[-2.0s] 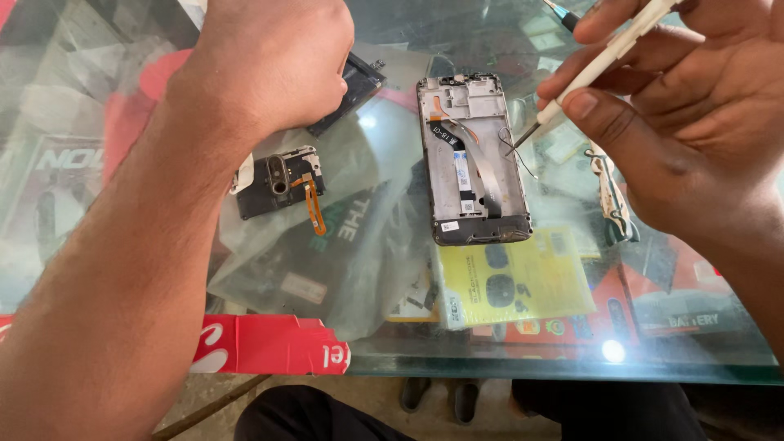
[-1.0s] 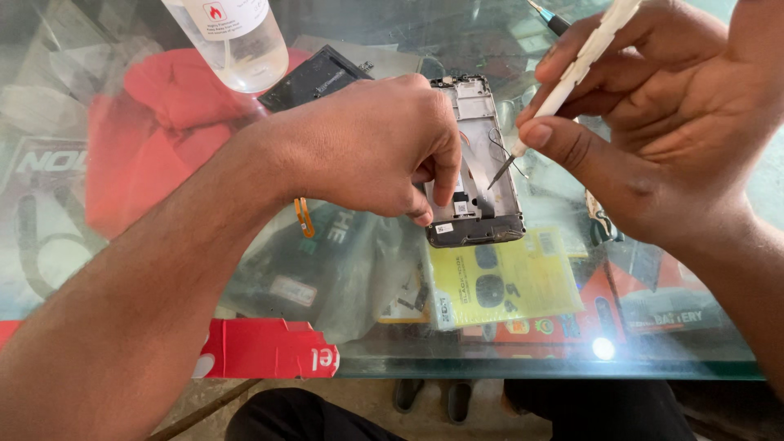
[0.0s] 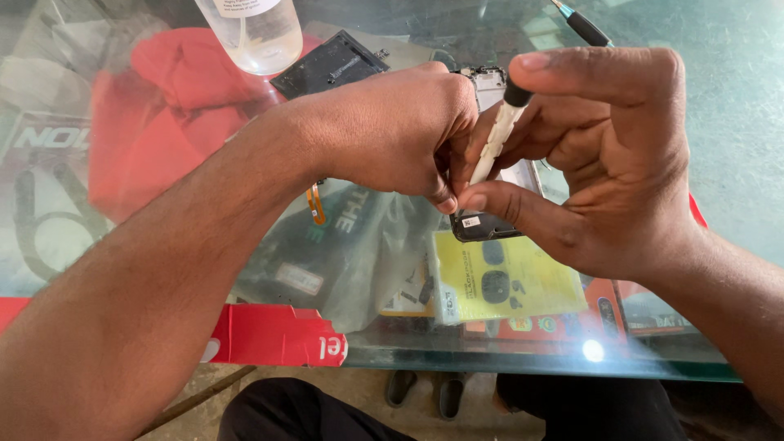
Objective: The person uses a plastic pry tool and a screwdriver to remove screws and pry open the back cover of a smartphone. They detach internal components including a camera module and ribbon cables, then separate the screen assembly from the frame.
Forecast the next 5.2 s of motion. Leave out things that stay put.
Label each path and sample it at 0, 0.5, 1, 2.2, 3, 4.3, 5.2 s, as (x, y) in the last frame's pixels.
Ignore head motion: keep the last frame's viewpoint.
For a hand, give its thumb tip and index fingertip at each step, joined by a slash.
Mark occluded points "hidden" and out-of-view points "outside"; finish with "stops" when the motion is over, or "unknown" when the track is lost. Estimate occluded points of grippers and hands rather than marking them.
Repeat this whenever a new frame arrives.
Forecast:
white precision screwdriver with black cap: (496, 140) (490, 141) (512, 126) (530, 140) (555, 135) (555, 144) (549, 149)
opened smartphone frame with ribbon cables: (486, 154) (490, 153) (516, 146) (525, 146) (539, 147) (552, 148) (552, 148)
left hand: (445, 206)/(462, 194) (448, 206)/(450, 192) (464, 198)/(478, 189) (473, 200)/(488, 186) (476, 203)/(491, 185) (486, 205)/(497, 186) (484, 199)/(502, 189)
right hand: (472, 198)/(537, 70) (487, 182)/(535, 63) (490, 182)/(560, 55) (507, 209)/(587, 69) (538, 181)/(611, 63) (515, 222)/(600, 67) (513, 222)/(607, 80)

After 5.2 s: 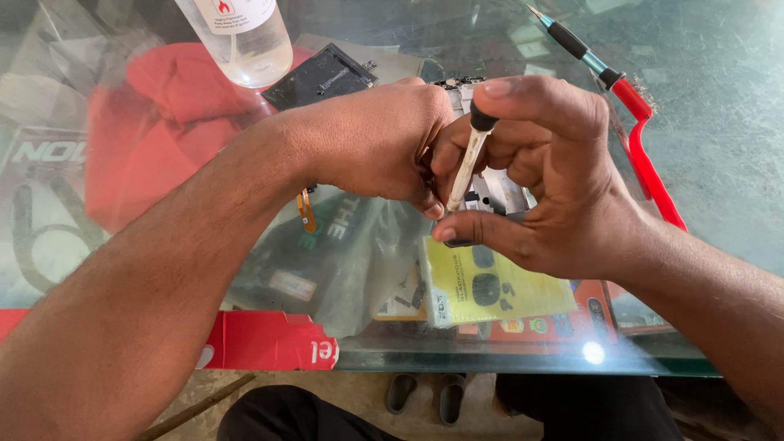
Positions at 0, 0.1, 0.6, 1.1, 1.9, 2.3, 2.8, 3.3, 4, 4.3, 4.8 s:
white precision screwdriver with black cap: (467, 167) (469, 154) (475, 149) (478, 148) (477, 147) (485, 141) (485, 144) (487, 146) (493, 146) (495, 142) (540, 110)
left hand: (430, 212)/(446, 203) (430, 210)/(446, 203) (427, 214)/(428, 199) (428, 215)/(431, 199) (428, 214)/(434, 201) (432, 214)/(435, 194) (432, 213)/(435, 195) (431, 222)/(439, 201) (432, 221)/(448, 201) stops
right hand: (448, 235)/(500, 105) (451, 215)/(488, 81) (453, 208)/(496, 72) (456, 209)/(504, 71) (455, 212)/(496, 80) (460, 203)/(511, 66) (459, 205)/(507, 75) (462, 206)/(511, 81) (466, 207)/(517, 79) (468, 201)/(521, 71) (494, 166)/(620, 12)

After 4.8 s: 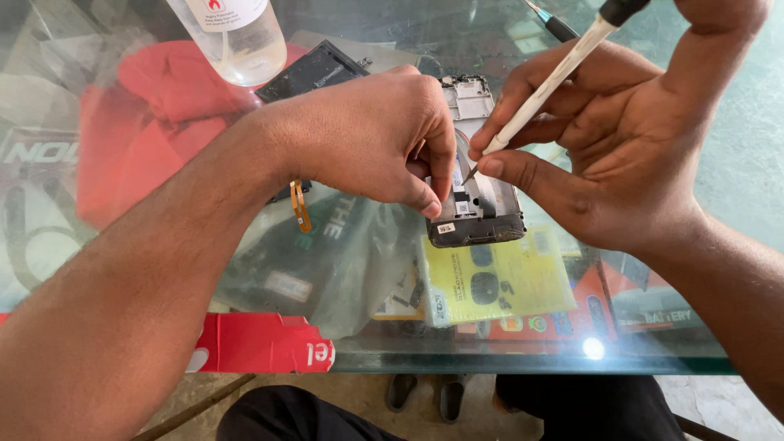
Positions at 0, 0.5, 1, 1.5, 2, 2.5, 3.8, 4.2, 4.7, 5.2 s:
white precision screwdriver with black cap: (548, 88) (578, 71) (570, 61) (564, 63) (565, 64) (525, 102) (523, 109) (489, 140) (474, 155) (467, 175)
left hand: (426, 213)/(440, 201) (447, 229)/(451, 221) (408, 132)/(402, 128) (311, 76)/(286, 56) (343, 61)/(342, 46) (415, 227)/(434, 207) (428, 210)/(450, 189) (431, 213)/(444, 201) (433, 211)/(439, 192) (431, 214)/(432, 193)
right hand: (494, 157)/outside (523, 138)/(588, 41) (509, 117)/(594, 6) (504, 118)/(526, 75) (506, 115)/(541, 59) (483, 173)/(564, 17) (493, 175)/(567, 15) (470, 200)/(522, 54) (464, 211)/(504, 83) (455, 227)/(490, 97)

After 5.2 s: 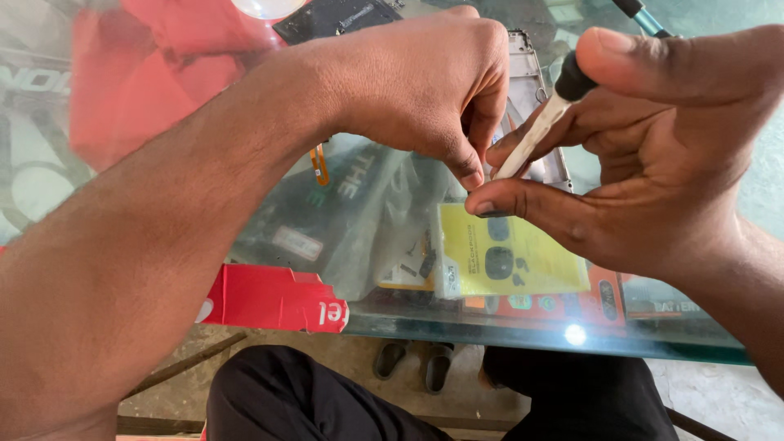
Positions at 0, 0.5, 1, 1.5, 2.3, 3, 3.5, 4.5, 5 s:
white precision screwdriver with black cap: (532, 140) (485, 133) (605, 57) (563, 86) (537, 127) (537, 115) (536, 110) (548, 96) (558, 96)
opened smartphone frame with ribbon cables: (511, 120) (497, 125) (497, 103) (501, 103) (502, 105) (502, 103) (505, 106) stops
left hand: (464, 186)/(467, 162) (441, 157)/(451, 159) (457, 165)/(454, 145) (460, 172)/(452, 148) (461, 172)/(451, 149) (460, 172)/(453, 149) (462, 175)/(461, 145) (468, 176)/(467, 145) (467, 173)/(460, 142)
right hand: (498, 202)/(598, 34) (502, 165)/(513, 132) (548, 120)/(607, 41) (519, 142)/outside (510, 171)/(631, 22) (512, 161)/(617, 2) (495, 174)/(598, 3) (505, 167)/outside (517, 170)/outside

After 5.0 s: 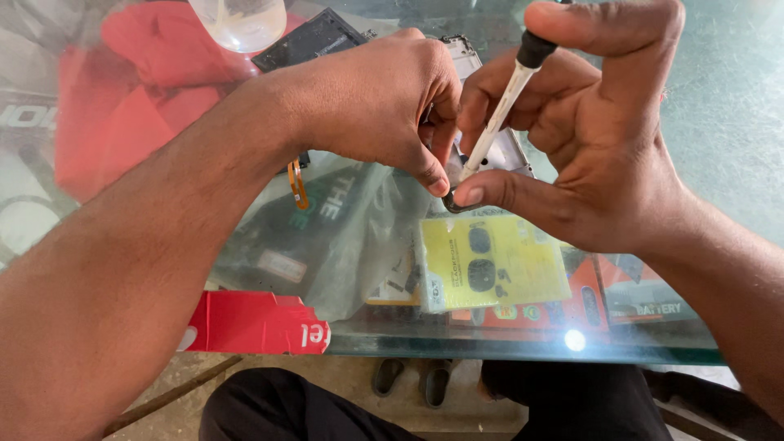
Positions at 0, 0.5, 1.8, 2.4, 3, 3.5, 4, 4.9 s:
white precision screwdriver with black cap: (496, 121) (494, 120) (489, 115) (494, 114) (511, 102) (504, 109) (502, 110) (527, 90)
right hand: (473, 185)/(530, 32) (471, 175)/(538, 26) (465, 177)/(525, 15) (467, 184)/(519, 11) (480, 167)/(546, 5) (477, 173)/(535, 10) (474, 176)/(531, 8) (494, 156)/(593, 5)

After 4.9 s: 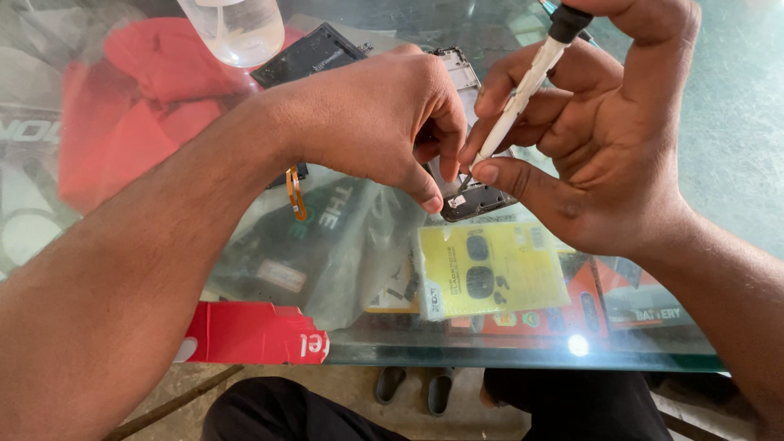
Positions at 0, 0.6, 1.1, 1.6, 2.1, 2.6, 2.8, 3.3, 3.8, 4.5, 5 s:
white precision screwdriver with black cap: (516, 105) (599, 45) (595, 50) (597, 50) (631, 37) (717, 38) (684, 6) (676, 32) (664, 44) (602, 317) (552, 313)
left hand: (424, 206)/(433, 181) (440, 210)/(442, 202) (264, 78)/(288, 71) (284, 67)/(292, 47) (430, 188)/(541, 128) (437, 228)/(539, 169) (476, 182)/(464, 157) (461, 219)/(434, 195) (451, 219)/(419, 197) (438, 234)/(446, 196) (439, 234)/(439, 196)
right hand: (486, 169)/(575, 27) (567, 82)/(610, 36) (556, 75)/(585, 31) (565, 80)/(584, 29) (585, 66)/(603, 77) (611, 42)/(627, 48) (681, 9)/(648, 32) (623, 31)/(592, 46) (619, 48)/(580, 55) (559, 273)/(580, 259) (512, 280)/(532, 271)

